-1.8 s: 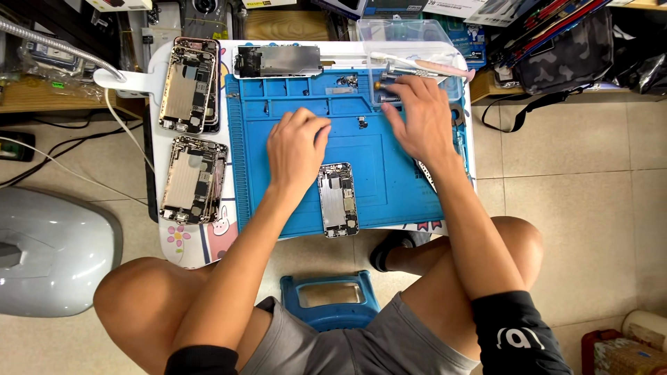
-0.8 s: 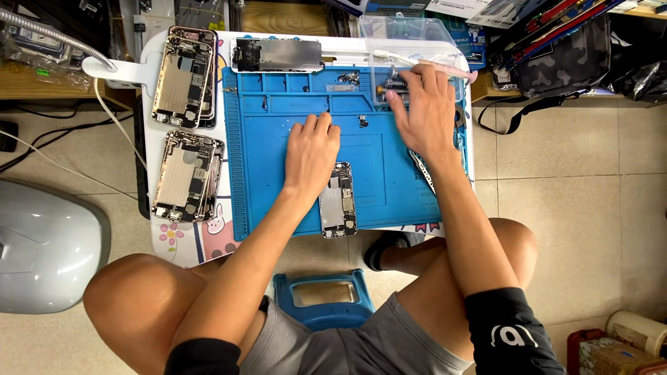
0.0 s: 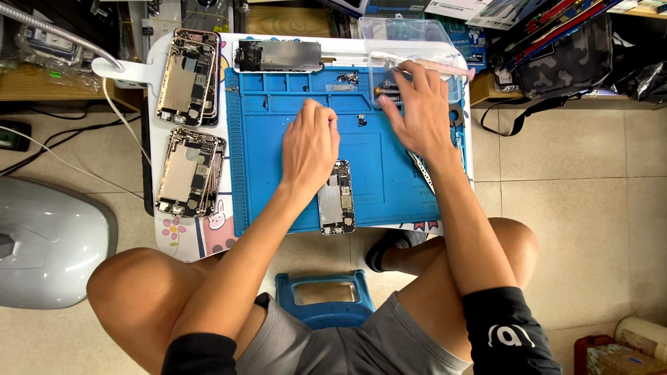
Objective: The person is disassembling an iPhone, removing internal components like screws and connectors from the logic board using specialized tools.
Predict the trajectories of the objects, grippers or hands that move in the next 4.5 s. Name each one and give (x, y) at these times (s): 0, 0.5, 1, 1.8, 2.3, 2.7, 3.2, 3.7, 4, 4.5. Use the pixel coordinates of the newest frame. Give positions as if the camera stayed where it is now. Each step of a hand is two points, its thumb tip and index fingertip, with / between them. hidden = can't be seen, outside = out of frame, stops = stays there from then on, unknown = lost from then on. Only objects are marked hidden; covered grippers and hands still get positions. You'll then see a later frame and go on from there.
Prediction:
silver precision screwdriver: hidden (428, 107) (382, 162) (433, 152) (415, 151) (403, 163) (400, 162) (399, 161) (400, 161) (402, 151)
left hand: (331, 122)/(329, 124) (330, 140)/(344, 153) (316, 167)/(330, 182) (329, 166)/(336, 165) (336, 165)/(347, 158) (336, 168)/(346, 160) (338, 169)/(348, 161) (339, 169)/(349, 158) (338, 169)/(349, 156) (335, 184)/(330, 160)
right hand: (380, 98)/(394, 77) (414, 103)/(420, 103) (375, 157)/(388, 137) (401, 150)/(490, 117) (391, 150)/(456, 124) (377, 161)/(437, 142) (376, 162)/(434, 143) (375, 161)/(434, 144) (377, 159)/(435, 142) (384, 151)/(440, 126)

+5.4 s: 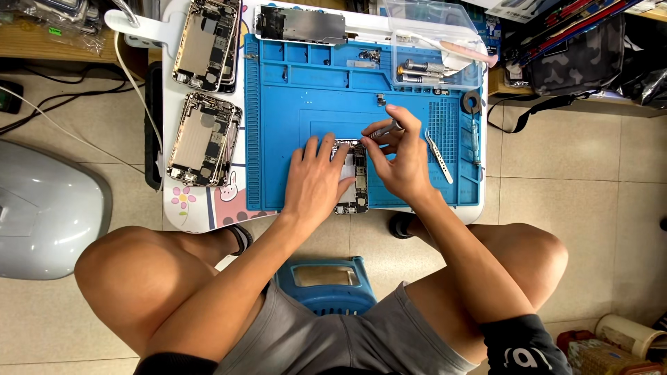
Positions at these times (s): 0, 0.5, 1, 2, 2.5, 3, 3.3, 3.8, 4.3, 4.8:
silver precision screwdriver: (381, 131) (377, 132) (376, 131) (373, 132) stops
right hand: (368, 139)/(390, 109) (365, 140)/(382, 110) (363, 141)/(379, 111) (359, 141)/(372, 115) (361, 140)/(373, 113) (361, 142)/(372, 114) (360, 142)/(371, 115) (361, 138)/(371, 116) (361, 134)/(369, 130) (358, 129)/(366, 130)

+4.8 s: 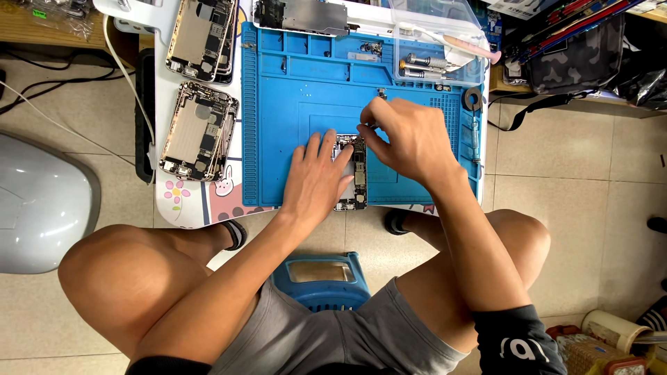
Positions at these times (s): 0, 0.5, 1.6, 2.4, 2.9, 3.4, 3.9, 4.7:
silver precision screwdriver: (371, 126) (368, 126) (369, 127) (369, 129) (373, 129) (375, 131) (383, 124) (526, 55)
right hand: (360, 123)/(369, 124) (358, 120)/(361, 116) (360, 126)/(359, 117) (362, 127)/(368, 126) (361, 124)/(369, 122) (363, 124)/(373, 126) (382, 120)/(390, 105) (520, 48)/(523, 50)

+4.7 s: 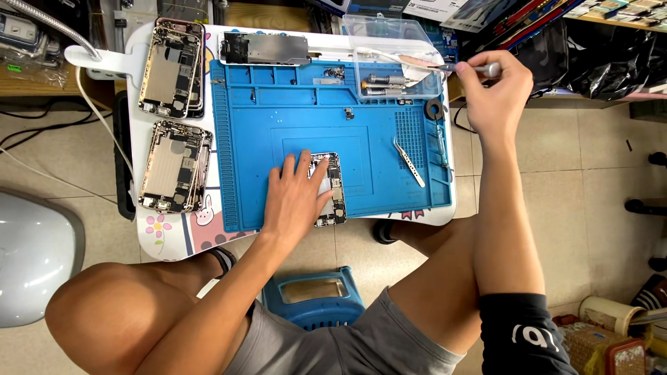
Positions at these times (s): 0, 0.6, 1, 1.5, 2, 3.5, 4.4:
silver precision screwdriver: (465, 69) (399, 81) (388, 76) (393, 68) stops
left hand: (332, 191)/(324, 158) (317, 195)/(307, 159) (314, 194)/(307, 162) (315, 195)/(302, 165) stops
right hand: (461, 63)/(464, 65) (397, 78)/(398, 75) (385, 75)/(386, 70) (329, 152)/(327, 151) (318, 175)/(310, 168) (322, 177)/(313, 165) (323, 175)/(317, 164)

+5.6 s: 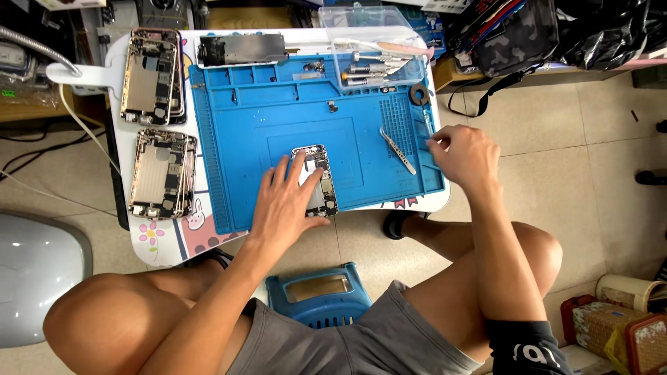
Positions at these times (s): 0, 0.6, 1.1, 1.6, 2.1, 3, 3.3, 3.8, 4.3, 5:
blue precision screwdriver: (428, 125) (429, 127) (442, 132) (400, 160) (396, 165) (434, 123) (410, 135) (386, 138) (368, 146) (365, 148)
left hand: (328, 225)/(321, 172) (328, 206)/(322, 168) (332, 170)/(325, 152) (357, 144)/(354, 144) (356, 143)/(351, 143) (350, 149)/(353, 154) (324, 157)/(334, 157) (313, 152)/(322, 150) stops
right hand: (435, 145)/(435, 143) (428, 137)/(437, 139) (432, 131)/(430, 127) (392, 169)/(395, 165) (391, 172)/(399, 178) (408, 122)/(406, 126) (385, 133)/(380, 133) (355, 140)/(357, 139) (334, 150)/(339, 147) (333, 149)/(337, 148)

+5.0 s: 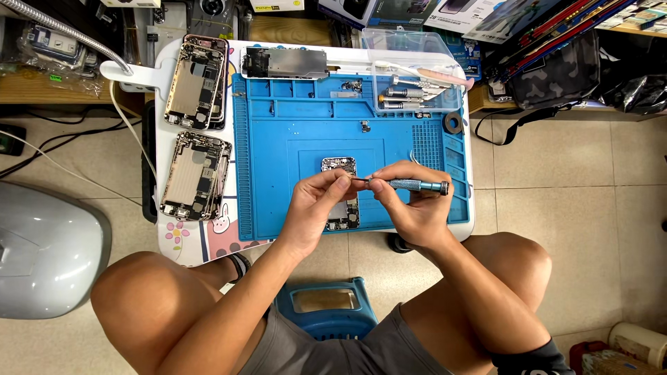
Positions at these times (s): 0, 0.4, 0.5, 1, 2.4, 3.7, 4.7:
opened iPhone with silver interior: (341, 196) (341, 196) (341, 196) (341, 196) (336, 176) stops
blue precision screwdriver: (405, 184) (404, 185) (404, 184) (409, 184) (405, 161) (370, 163) (368, 162)
left hand: (351, 177)/(357, 176) (351, 178)/(357, 178) (352, 178)/(357, 178) (341, 175)/(356, 168) (346, 211)/(345, 182) stops
right hand: (369, 178)/(374, 178) (369, 179)/(373, 179) (369, 179)/(373, 178) (374, 178)/(377, 178) (383, 159)/(384, 162) (355, 167)/(360, 167) (349, 166)/(359, 164)

